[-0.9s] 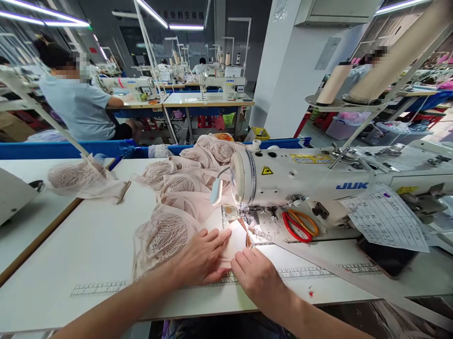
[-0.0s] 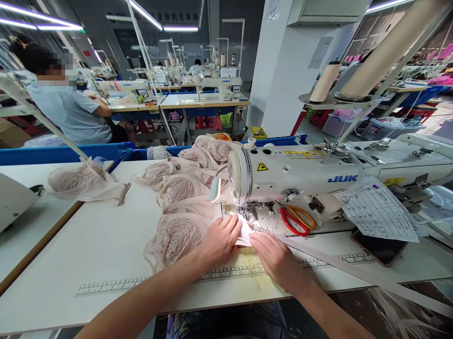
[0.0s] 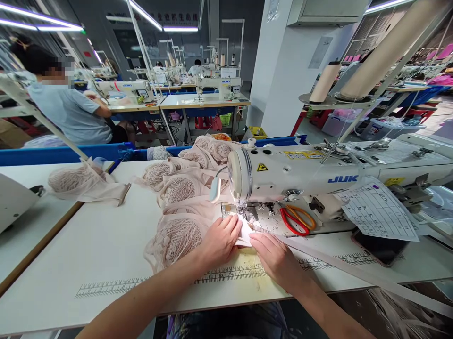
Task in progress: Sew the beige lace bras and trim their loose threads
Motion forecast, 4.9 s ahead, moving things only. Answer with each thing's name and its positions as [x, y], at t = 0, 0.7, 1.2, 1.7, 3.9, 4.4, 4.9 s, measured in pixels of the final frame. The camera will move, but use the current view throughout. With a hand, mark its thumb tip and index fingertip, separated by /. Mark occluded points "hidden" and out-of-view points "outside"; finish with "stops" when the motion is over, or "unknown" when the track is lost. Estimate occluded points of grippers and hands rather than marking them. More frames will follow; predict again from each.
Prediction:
beige lace bra: [184, 239] [183, 234] [180, 233] [179, 229] [187, 218] [185, 221] [155, 252]
left hand: [239, 244]/[242, 224] [235, 235]/[242, 217] [234, 233]/[240, 216] [240, 229]/[240, 231] [231, 196]/[231, 196] [228, 196]/[229, 197] [202, 210]/[198, 222]
right hand: [263, 246]/[248, 242] [260, 241]/[246, 237] [259, 240]/[245, 236] [251, 231]/[241, 228] unknown

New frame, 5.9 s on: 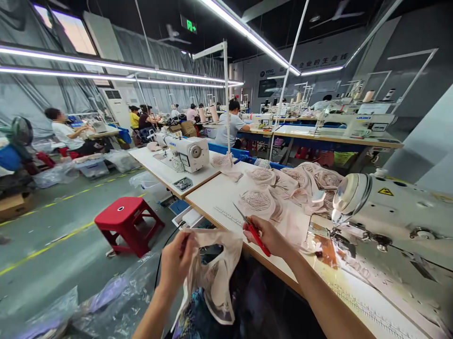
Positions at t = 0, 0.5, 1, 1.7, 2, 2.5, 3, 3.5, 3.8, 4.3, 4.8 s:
red and yellow scissors: [253, 232] [236, 235] [253, 218] [265, 297] [261, 290] [268, 285] [261, 287] [273, 321] outside outside outside
beige lace bra: [214, 275] [239, 272] [225, 283] [224, 280] [224, 278] [236, 282] [233, 289] [240, 285] [252, 304] [265, 325] [261, 313]
beige lace bra: [260, 204] [260, 204] [265, 213] [267, 210] stops
left hand: [197, 236]/[196, 241] [233, 246]/[238, 253] [237, 261]/[234, 270] [239, 263]/[241, 271] [237, 264]/[238, 272] [246, 274]/[246, 291] [243, 281]/[243, 294] [247, 285]/[246, 297] [252, 308]/[254, 316] [260, 323]/[260, 330] [255, 313]/[256, 317]
right hand: [243, 231]/[246, 232] [229, 237]/[234, 237] [249, 220]/[252, 219] [251, 292]/[268, 303] [243, 283]/[266, 299] [249, 280]/[255, 284] [240, 281]/[252, 290] [251, 301]/[260, 308] [273, 337]/outside outside [287, 328]/outside

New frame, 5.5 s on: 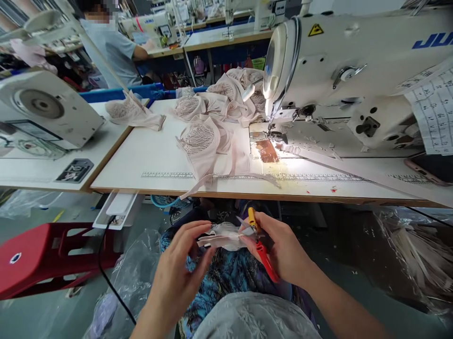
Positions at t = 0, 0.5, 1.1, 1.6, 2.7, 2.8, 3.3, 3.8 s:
red and yellow scissors: [260, 245] [275, 240] [258, 232] [258, 228] [275, 236] [271, 236] [273, 238] [244, 246]
beige lace bra: [225, 237] [234, 242] [233, 245] [232, 243] [216, 260] [217, 260] [218, 265] [234, 313]
left hand: [214, 247]/[215, 227] [231, 232]/[232, 239] [228, 231]/[230, 235] [225, 230]/[223, 238] [225, 232]/[216, 242] [227, 236]/[215, 244] [228, 242]/[220, 252] outside/[209, 336]
right hand: [241, 239]/[249, 238] [248, 238]/[247, 227] [238, 235]/[230, 222] [232, 228]/[237, 222] [258, 249]/[280, 228] [256, 250]/[277, 229] [261, 236]/[284, 241] [233, 250]/[235, 240]

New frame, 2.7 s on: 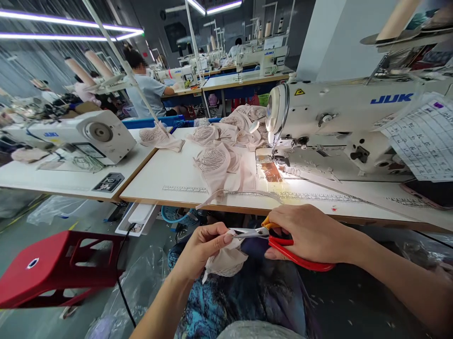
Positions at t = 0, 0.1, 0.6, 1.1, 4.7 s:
red and yellow scissors: [277, 243] [274, 243] [276, 248] [251, 261] [228, 225]
beige lace bra: [226, 258] [228, 258] [228, 264] [242, 293] hidden
beige lace bra: [219, 165] [219, 165] [219, 165] [219, 165] [202, 273]
left hand: [235, 233]/[226, 245] [237, 236]/[226, 246] [237, 242]/[229, 255] [217, 309]/[222, 313] [167, 244]/[174, 249]
right hand: [263, 253]/[282, 237] [261, 255]/[280, 238] [266, 245]/[287, 250] [240, 264]/[242, 255] [217, 229]/[225, 232]

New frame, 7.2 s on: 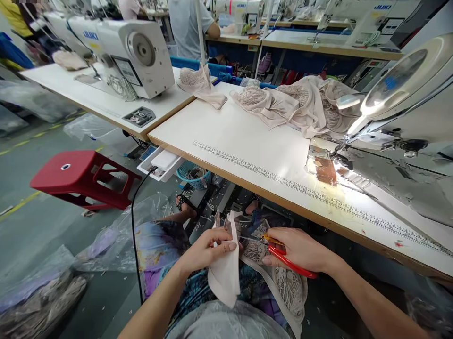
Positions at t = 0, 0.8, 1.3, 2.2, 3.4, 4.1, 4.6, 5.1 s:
red and yellow scissors: [276, 250] [278, 244] [278, 253] [283, 257] hidden [278, 235] [269, 240] [254, 238]
beige lace bra: [255, 268] [255, 265] [251, 261] [248, 252] [266, 254] [282, 267] [277, 271] [285, 271]
left hand: [240, 242]/[234, 257] [241, 240]/[234, 257] [235, 239]/[240, 242] [226, 245]/[229, 241] [249, 225]/[244, 231] [240, 223]/[230, 229] [244, 231]/[227, 234] [241, 243]/[234, 249]
right hand: [261, 259]/[281, 249] [258, 243]/[261, 240] [255, 253]/[257, 252] [258, 247]/[263, 247] unknown

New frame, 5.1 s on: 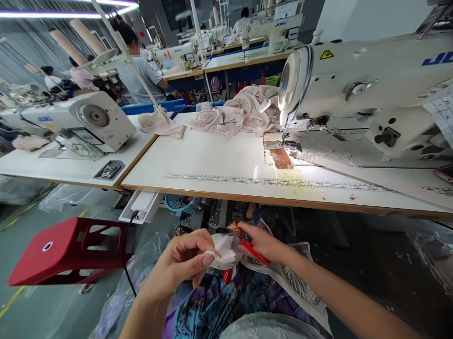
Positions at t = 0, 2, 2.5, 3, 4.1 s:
red and yellow scissors: [245, 243] hidden hidden [289, 246] [241, 209]
beige lace bra: [262, 264] hidden hidden outside outside
beige lace bra: [159, 123] [156, 119] [195, 151] [222, 304] [211, 262]
left hand: [211, 254]/[213, 262] [182, 127]/[180, 127] [185, 160]/[192, 166] [194, 274]/[204, 261] [214, 241]/[214, 229]

